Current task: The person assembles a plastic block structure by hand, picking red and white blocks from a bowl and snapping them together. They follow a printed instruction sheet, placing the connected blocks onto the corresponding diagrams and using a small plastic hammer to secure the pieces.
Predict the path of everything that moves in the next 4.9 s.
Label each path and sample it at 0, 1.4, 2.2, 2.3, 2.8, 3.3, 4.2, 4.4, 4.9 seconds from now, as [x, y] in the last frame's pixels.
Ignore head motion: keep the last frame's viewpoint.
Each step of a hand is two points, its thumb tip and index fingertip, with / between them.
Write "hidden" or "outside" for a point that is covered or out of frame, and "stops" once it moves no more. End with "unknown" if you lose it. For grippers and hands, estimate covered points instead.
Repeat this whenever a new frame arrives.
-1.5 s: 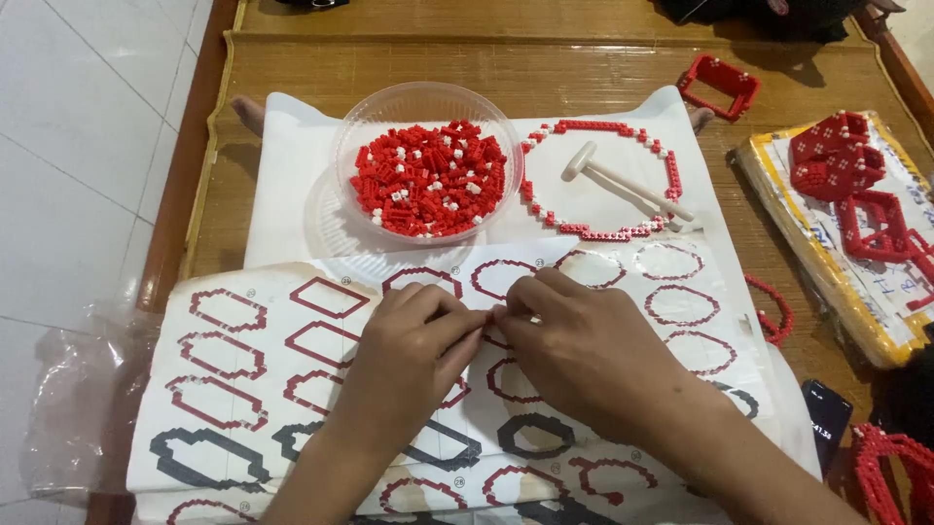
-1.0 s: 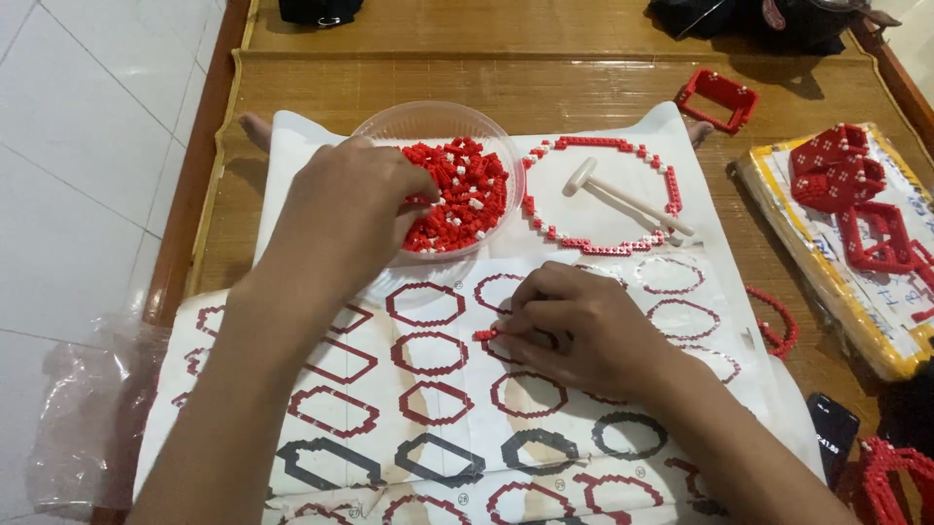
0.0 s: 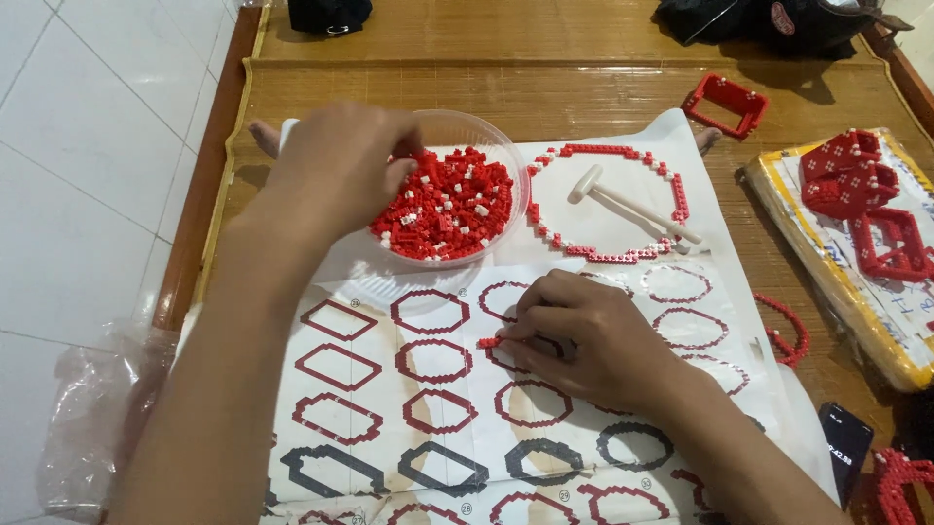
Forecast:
small red block: hidden hidden hidden hidden hidden hidden [545, 246] [544, 296] [520, 314]
left hand: [407, 173]/[414, 161] [437, 176]/[445, 157] [413, 197]/[420, 188] [411, 183]/[413, 175] [441, 180]/[446, 170] [460, 178]/[470, 168] [538, 268]/[552, 250] [542, 309]/[542, 298] [528, 338]/[516, 307]
right hand: [509, 350]/[508, 339] [511, 352]/[508, 340] [529, 303]/[529, 286] [528, 305]/[527, 287] [541, 307]/[527, 288] [542, 310]/[525, 290] [556, 291]/[575, 246] [545, 305]/[545, 288] [532, 325]/[527, 312]

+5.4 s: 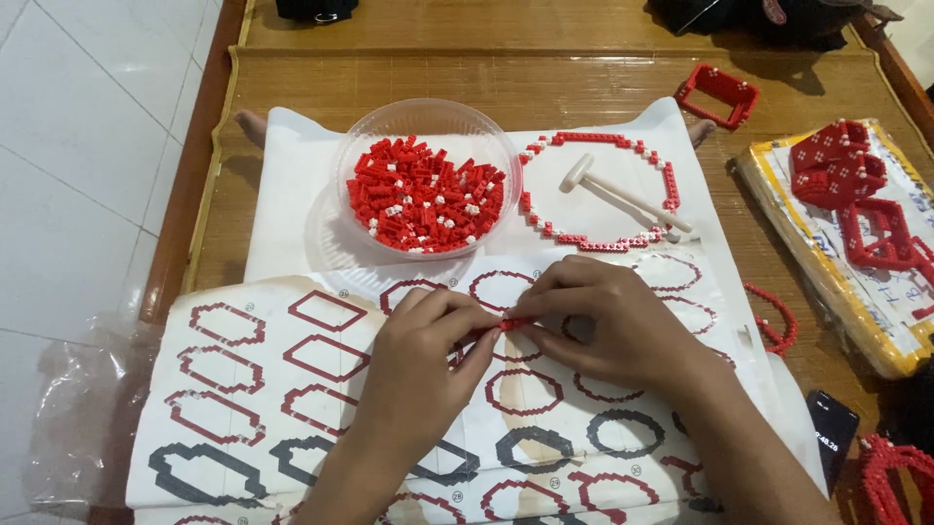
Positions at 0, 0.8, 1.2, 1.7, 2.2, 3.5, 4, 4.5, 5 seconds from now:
left hand: [492, 331]/[499, 320] [494, 333]/[500, 324] [493, 331]/[499, 324] [494, 333]/[500, 324] [494, 333]/[500, 324] [493, 327]/[500, 320] [493, 324]/[498, 314] [487, 324]/[498, 305] [431, 230]/[430, 210]

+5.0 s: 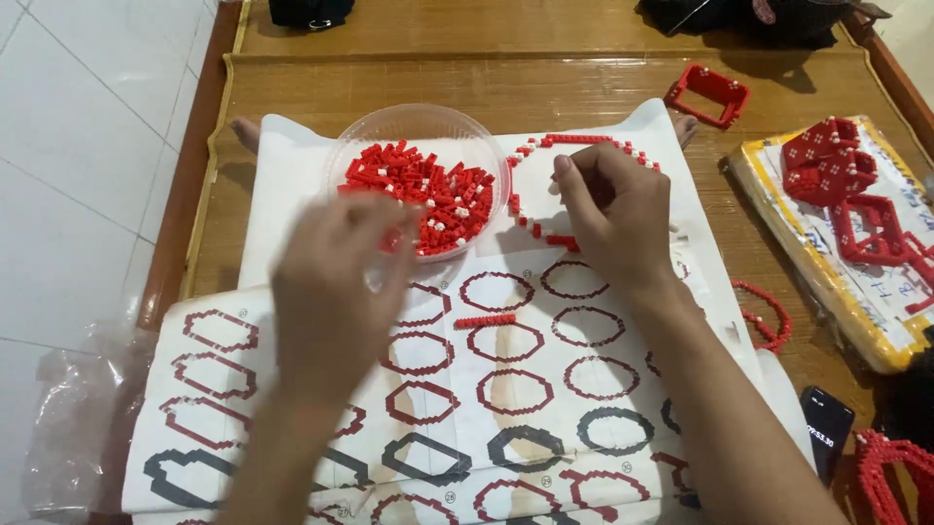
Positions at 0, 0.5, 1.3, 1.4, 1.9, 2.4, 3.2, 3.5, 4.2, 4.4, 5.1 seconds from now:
strip of joined red blocks: [485, 321] [485, 321] [485, 321] [485, 321] [485, 321] [496, 324] [483, 320] [480, 332] [488, 356] stops
small red block: hidden hidden [465, 161] [494, 182] [501, 249] [570, 163] [540, 233] [527, 261] [493, 325] stops
left hand: [418, 234]/[418, 214] [418, 184]/[421, 167] [459, 173]/[455, 166] [487, 198]/[491, 194] [496, 263]/[481, 249] [497, 327]/[501, 314] [489, 329]/[495, 314] [478, 354]/[489, 335] [489, 378]/[487, 346] stops
right hand: [562, 160]/[559, 189] [574, 155]/[563, 172] [592, 147]/[584, 152] [550, 190]/[556, 160] [509, 253]/[504, 237] [575, 173]/[574, 153] [691, 115]/[707, 96] [534, 262]/[534, 248] [502, 343]/[490, 321] stops

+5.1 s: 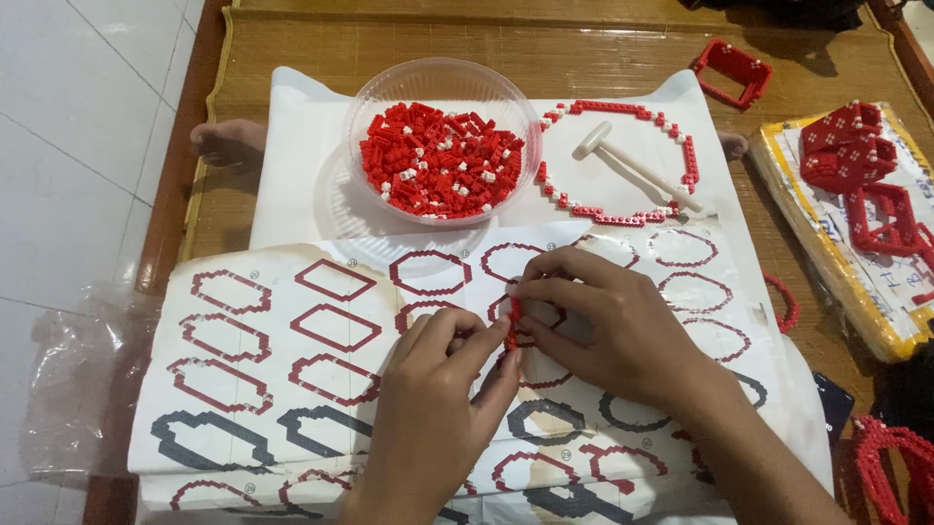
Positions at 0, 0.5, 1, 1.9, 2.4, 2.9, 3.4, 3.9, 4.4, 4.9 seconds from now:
strip of joined red blocks: [512, 332] [510, 335] [510, 340] [508, 324] [522, 321] [503, 312] [503, 323] [504, 319] [499, 314] [496, 313]
left hand: [514, 351]/[510, 323] [505, 365]/[496, 362] [516, 356]/[518, 325] [485, 339]/[499, 315] [507, 340]/[519, 317] [475, 322]/[502, 307] [478, 325]/[500, 317] [488, 326]/[502, 312] [482, 322]/[499, 306] [480, 319]/[494, 302]
right hand: [524, 320]/[512, 297] [527, 314]/[520, 312] [533, 273]/[533, 293] [588, 242]/[586, 245] [712, 172]/[721, 171] [723, 172]/[734, 166] [726, 175]/[735, 168] [695, 186]/[687, 177] [591, 184]/[587, 157] [493, 102]/[483, 104]

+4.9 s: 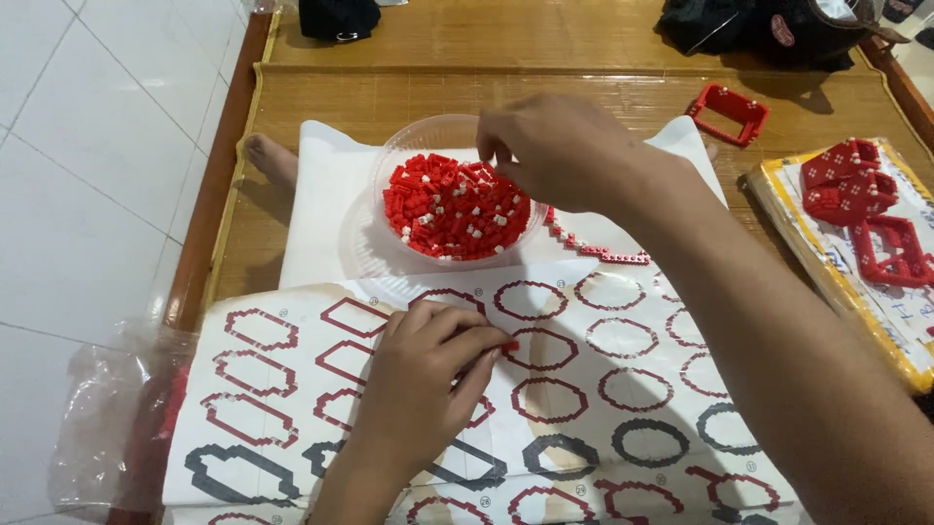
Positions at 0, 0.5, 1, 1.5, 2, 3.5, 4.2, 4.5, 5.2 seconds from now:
right hand: [502, 153]/[493, 154] [490, 159]/[458, 175] [481, 167]/[461, 175] [485, 157]/[484, 175] [476, 172]/[469, 169] [480, 175]/[462, 174] [466, 184]/[448, 195] [457, 185]/[446, 195] [464, 188]/[448, 194]

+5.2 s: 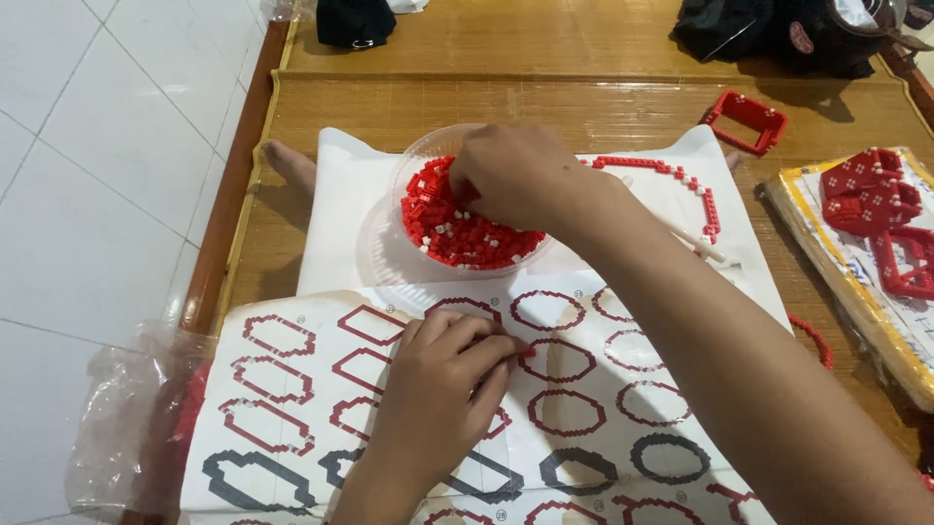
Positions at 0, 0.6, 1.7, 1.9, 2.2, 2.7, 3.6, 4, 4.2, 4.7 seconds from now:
strip of joined red blocks: [527, 353] [527, 351] [517, 350] [488, 369] [487, 378] [518, 379] [524, 389] stops
small red block: hidden hidden [526, 215] [601, 238] [651, 337] [588, 361] [533, 348] stops
left hand: [505, 361]/[517, 348] [507, 360]/[518, 344] [508, 358]/[519, 341] [509, 356]/[522, 338] [513, 359]/[522, 343] [520, 376]/[536, 360] [533, 380]/[517, 361] [547, 386]/[515, 362] [546, 386]/[512, 360] [544, 382]/[524, 365]
right hand: [480, 196]/[463, 202] [481, 198]/[464, 199] [529, 226]/[528, 214] [603, 252]/[605, 239] [654, 353]/[654, 345] [604, 376]/[593, 368] [546, 349]/[539, 344] [547, 355]/[535, 348] [547, 352]/[535, 345] [549, 346]/[540, 341]

